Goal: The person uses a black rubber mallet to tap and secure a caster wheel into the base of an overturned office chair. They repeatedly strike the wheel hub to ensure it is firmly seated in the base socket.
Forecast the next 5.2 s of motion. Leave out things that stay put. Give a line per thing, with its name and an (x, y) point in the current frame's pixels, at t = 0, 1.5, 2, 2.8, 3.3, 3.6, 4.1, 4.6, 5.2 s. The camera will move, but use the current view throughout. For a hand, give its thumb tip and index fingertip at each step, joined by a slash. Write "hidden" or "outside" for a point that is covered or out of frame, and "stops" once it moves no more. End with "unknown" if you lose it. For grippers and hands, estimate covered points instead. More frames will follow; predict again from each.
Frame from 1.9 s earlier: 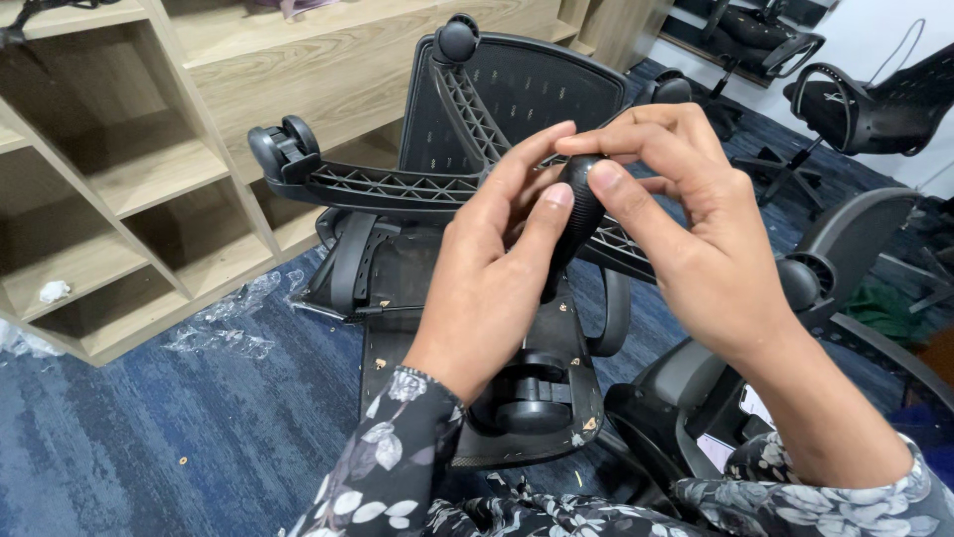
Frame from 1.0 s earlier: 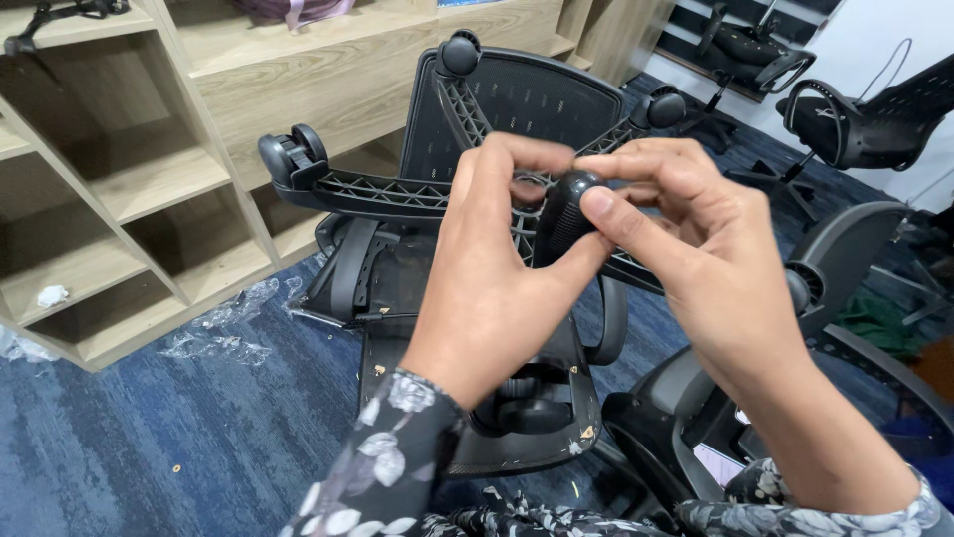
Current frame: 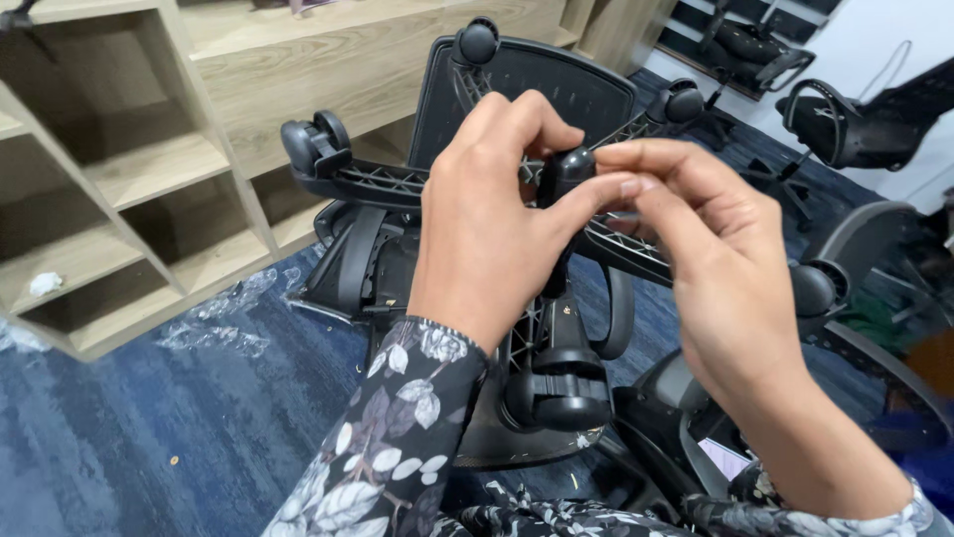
black ribbed-handle screwdriver: (562, 201) (569, 217) (580, 208) (571, 198) (571, 188) (586, 212) (598, 222) (618, 241) (611, 221)
left hand: (630, 170)/(564, 144) (599, 198)/(565, 168) (589, 162)/(583, 147) (589, 147)/(581, 140) (584, 142)/(592, 129) (583, 140)/(607, 129) (646, 218)/(646, 158) (613, 171)/(674, 144) (613, 132)/(638, 150)
right hand: (639, 179)/(607, 159) (658, 178)/(572, 175) (655, 187)/(600, 179) (659, 191)/(621, 170) (587, 234)/(625, 193) (615, 232)/(616, 199) (586, 259)/(623, 211) (665, 269)/(628, 237) (641, 254)/(614, 219)

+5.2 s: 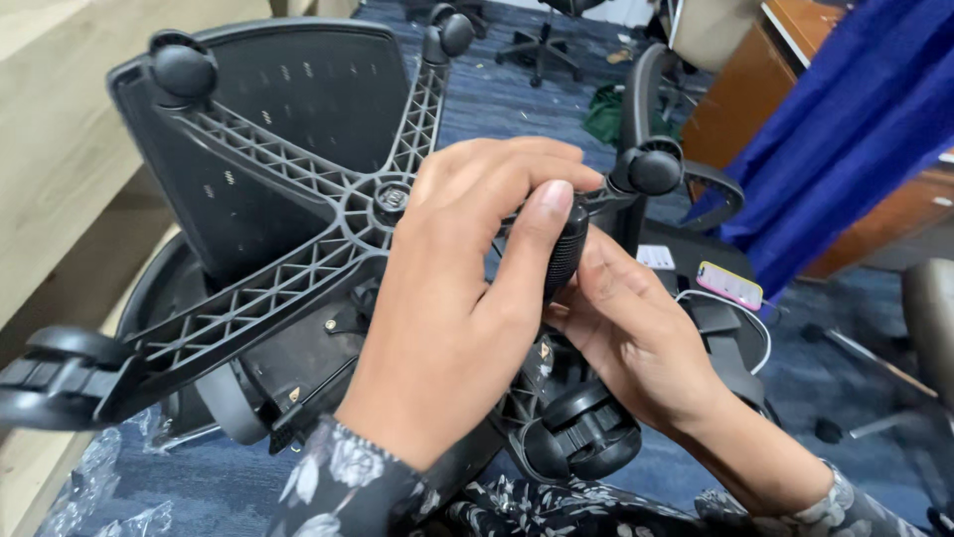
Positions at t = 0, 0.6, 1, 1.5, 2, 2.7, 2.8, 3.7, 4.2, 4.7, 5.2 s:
black ribbed-handle screwdriver: (565, 251) (531, 229) (536, 212) (553, 236) (550, 224) (571, 224) (562, 225) (549, 238) (542, 226) (565, 244) (541, 236)
left hand: (559, 196)/(580, 188) (594, 188)/(544, 183) (570, 184)/(569, 162) (561, 168)/(601, 156) (619, 205)/(567, 181) (593, 224)/(599, 171) (602, 224)/(578, 184) (591, 174)/(623, 187) (608, 216)/(576, 191) (565, 190)/(622, 155) (581, 237)/(555, 198)
right hand: (599, 256)/(532, 218) (558, 269)/(560, 196) (590, 239)/(543, 215) (583, 240)/(529, 213) (560, 266)/(563, 216) (558, 283)/(569, 192) (557, 278)/(574, 193) (586, 251)/(542, 210) (574, 275)/(591, 191) (598, 241)/(557, 206) (553, 279)/(588, 204)

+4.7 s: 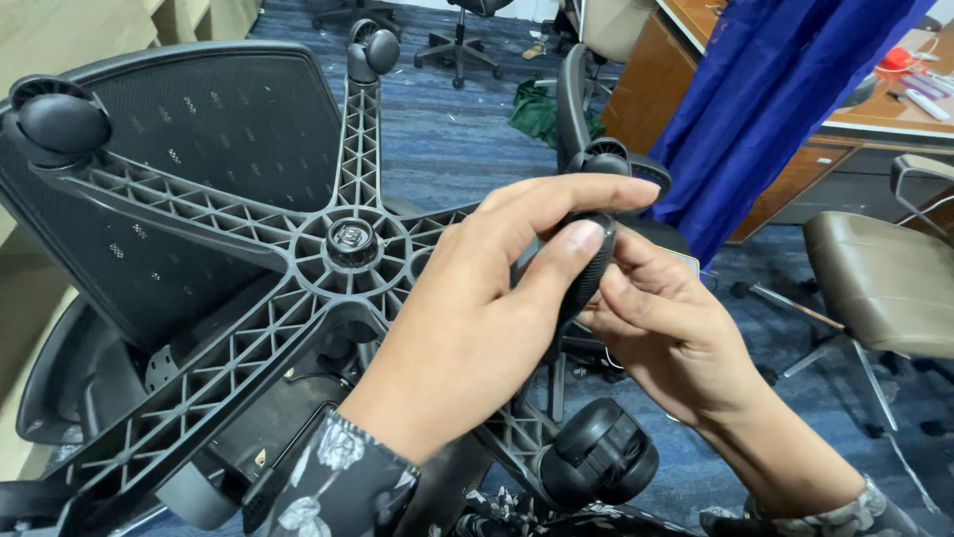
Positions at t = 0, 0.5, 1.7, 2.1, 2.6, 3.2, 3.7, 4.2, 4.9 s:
black ribbed-handle screwdriver: (584, 276) (556, 269) (527, 252) (544, 253) (533, 249) (573, 267) (561, 258) (557, 250) (557, 261)
left hand: (597, 232)/(644, 190) (612, 273)/(574, 234) (568, 245)/(547, 212) (587, 236)/(555, 203) (565, 239)/(539, 208) (533, 216)/(590, 190) (522, 234)/(549, 211) (579, 245)/(599, 172) (586, 235)/(624, 196)
right hand: (611, 266)/(555, 231) (569, 307)/(588, 227) (573, 312)/(580, 212) (589, 289)/(591, 219) (587, 266)/(563, 199) (619, 275)/(571, 240) (536, 309)/(571, 220) (600, 284)/(577, 228) (571, 284)/(576, 217)

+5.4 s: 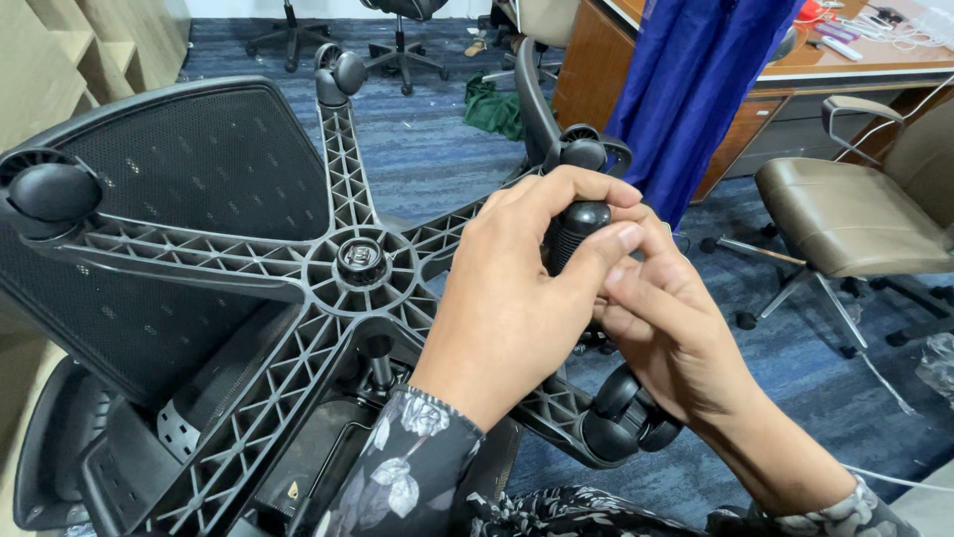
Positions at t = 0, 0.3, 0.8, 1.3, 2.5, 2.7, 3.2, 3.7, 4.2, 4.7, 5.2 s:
black ribbed-handle screwdriver: (574, 242) (590, 253) (586, 243) (597, 246) (548, 242) (563, 246) (577, 237) (594, 250) (576, 257) (570, 255) (609, 246)
left hand: (628, 226)/(623, 200) (659, 245)/(646, 178) (623, 242)/(592, 201) (604, 221)/(626, 178) (630, 201)/(589, 201) (594, 194)/(618, 156) (636, 210)/(611, 186) (577, 207)/(615, 178) (588, 260)/(559, 202) (589, 242)/(577, 203) (672, 221)/(661, 167)
right hand: (614, 273)/(596, 204) (594, 287)/(590, 228) (600, 288)/(588, 223) (632, 246)/(589, 209) (573, 303)/(582, 200) (596, 271)/(559, 231) (570, 310)/(602, 221) (584, 291)/(601, 215) (583, 307)/(618, 238) (593, 304)/(604, 234) (609, 298)/(599, 230)

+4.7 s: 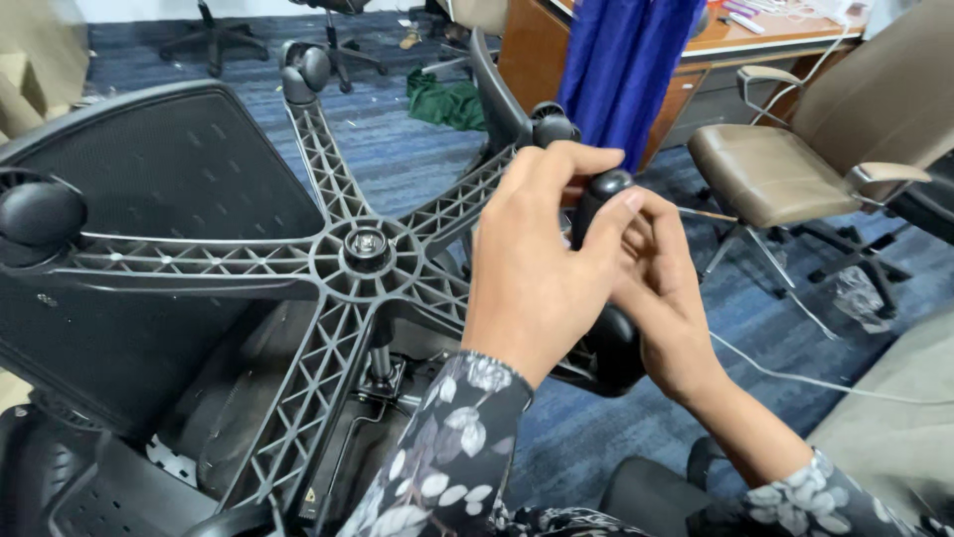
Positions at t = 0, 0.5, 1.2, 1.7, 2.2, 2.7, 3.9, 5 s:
black ribbed-handle screwdriver: (596, 212) (624, 202) (611, 196) (614, 180) (625, 186) (606, 193) (585, 204) (607, 203)
left hand: (628, 194)/(610, 161) (695, 168)/(676, 124) (685, 169)/(646, 142) (652, 154)/(634, 108) (705, 146)/(695, 96) (646, 167)/(625, 135) (678, 159)/(614, 137) (630, 168)/(632, 134)
right hand: (616, 255)/(613, 193) (621, 251)/(600, 193) (619, 250)/(607, 185) (630, 235)/(602, 179) (611, 234)/(577, 214) (603, 244)/(583, 209) (595, 254)/(571, 205) (619, 224)/(587, 193)

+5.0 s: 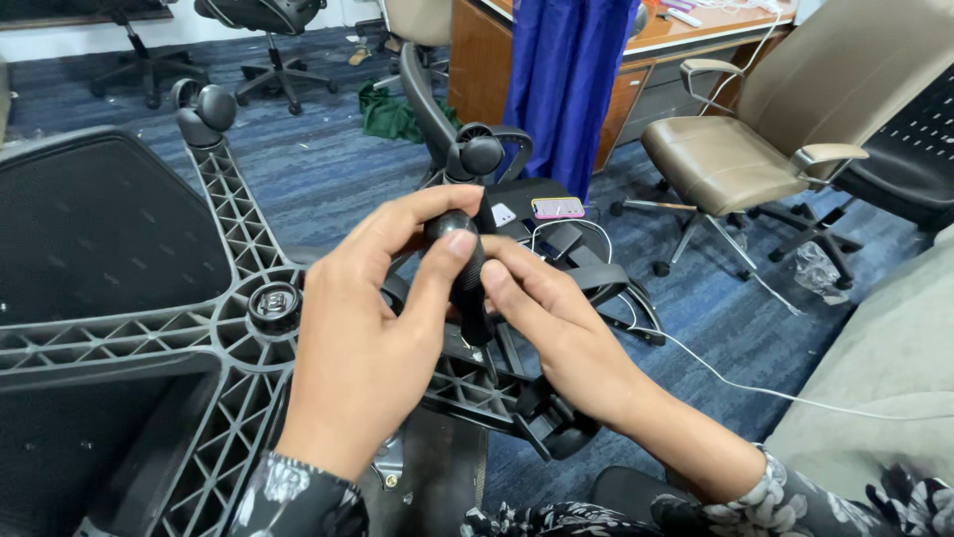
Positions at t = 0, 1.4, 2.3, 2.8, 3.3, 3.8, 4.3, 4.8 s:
black ribbed-handle screwdriver: (461, 268) (465, 256) (435, 286) (461, 287) (418, 304) (441, 299) (443, 294) (446, 289)
left hand: (463, 237)/(469, 193) (430, 236)/(446, 181) (472, 257)/(394, 254) (469, 282)/(453, 216) (470, 286)/(403, 260) (453, 285)/(432, 222) (499, 271)/(446, 198) (464, 273)/(442, 229)
right hand: (482, 287)/(455, 249) (501, 250)/(461, 228) (445, 334)/(443, 264) (449, 333)/(433, 280) (445, 337)/(441, 297) (456, 334)/(436, 280) (464, 329)/(439, 260) (463, 341)/(478, 253)

